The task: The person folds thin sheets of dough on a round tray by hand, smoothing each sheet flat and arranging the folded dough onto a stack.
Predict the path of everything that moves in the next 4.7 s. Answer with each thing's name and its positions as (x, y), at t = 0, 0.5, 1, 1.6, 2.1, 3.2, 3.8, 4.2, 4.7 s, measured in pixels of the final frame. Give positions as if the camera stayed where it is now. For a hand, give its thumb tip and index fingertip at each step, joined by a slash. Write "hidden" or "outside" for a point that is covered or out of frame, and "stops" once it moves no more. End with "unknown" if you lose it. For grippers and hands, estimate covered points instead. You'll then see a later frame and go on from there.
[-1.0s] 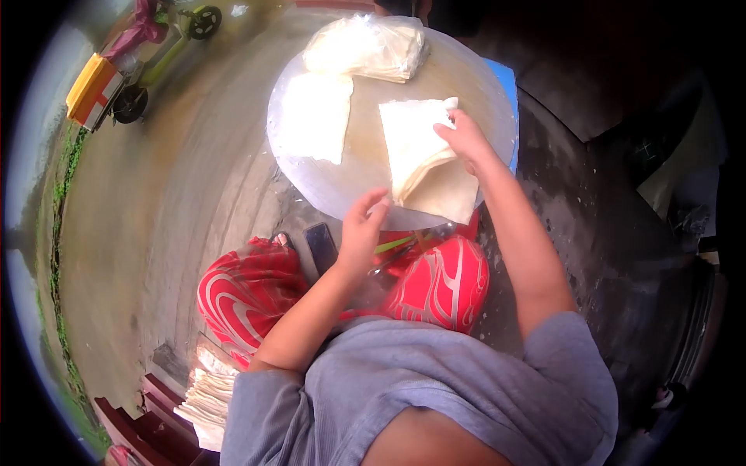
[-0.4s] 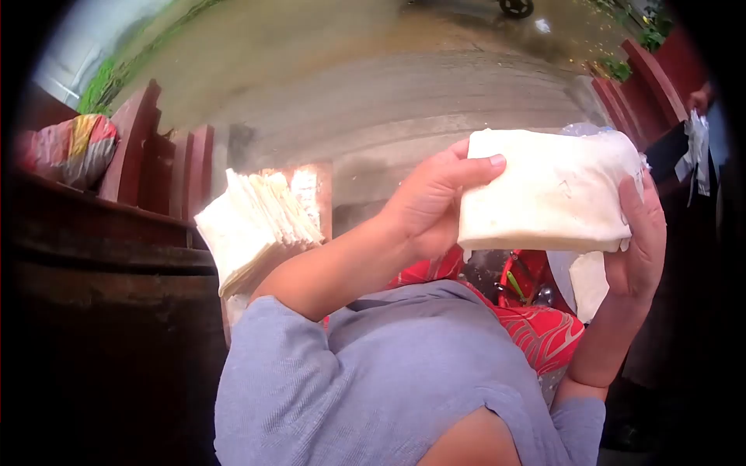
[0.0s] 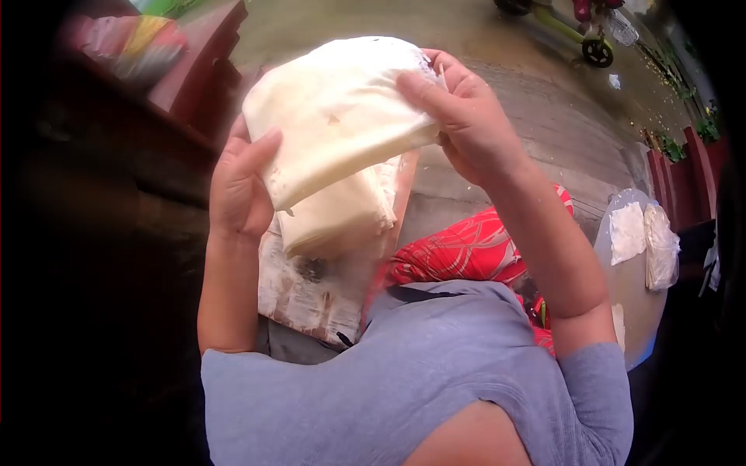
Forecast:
folded bundle of dough sheets: (340, 114) (318, 190) (313, 179) (313, 179) (313, 179) (313, 179) (313, 179) (308, 182) (306, 177)
small flat dough sheet: (618, 325) (618, 325) (618, 325) (618, 325) (605, 333) (629, 231) stops
left hand: (283, 135)/(284, 102) (278, 223)/(274, 215) (272, 228)/(288, 225) (391, 200)/(386, 168) (467, 210)/(473, 188) (341, 195)/(341, 176) (278, 255)/(280, 247) (276, 251)/(279, 246) (274, 241)/(278, 239)
right hand: (406, 78)/(399, 66) (354, 177)/(358, 177) (353, 213)/(350, 180) (612, 263)/(621, 258) (610, 343)/(612, 344) (617, 196)/(618, 188) (295, 244)/(285, 231) (286, 226)/(291, 222) (290, 242)/(289, 223)

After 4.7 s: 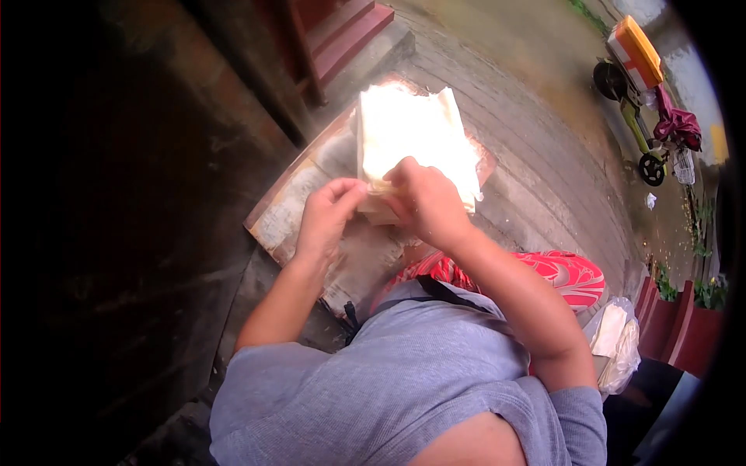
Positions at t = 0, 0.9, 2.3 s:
right hand: (386, 200)/(401, 181) (396, 188)/(397, 176) (390, 211)/(391, 201)

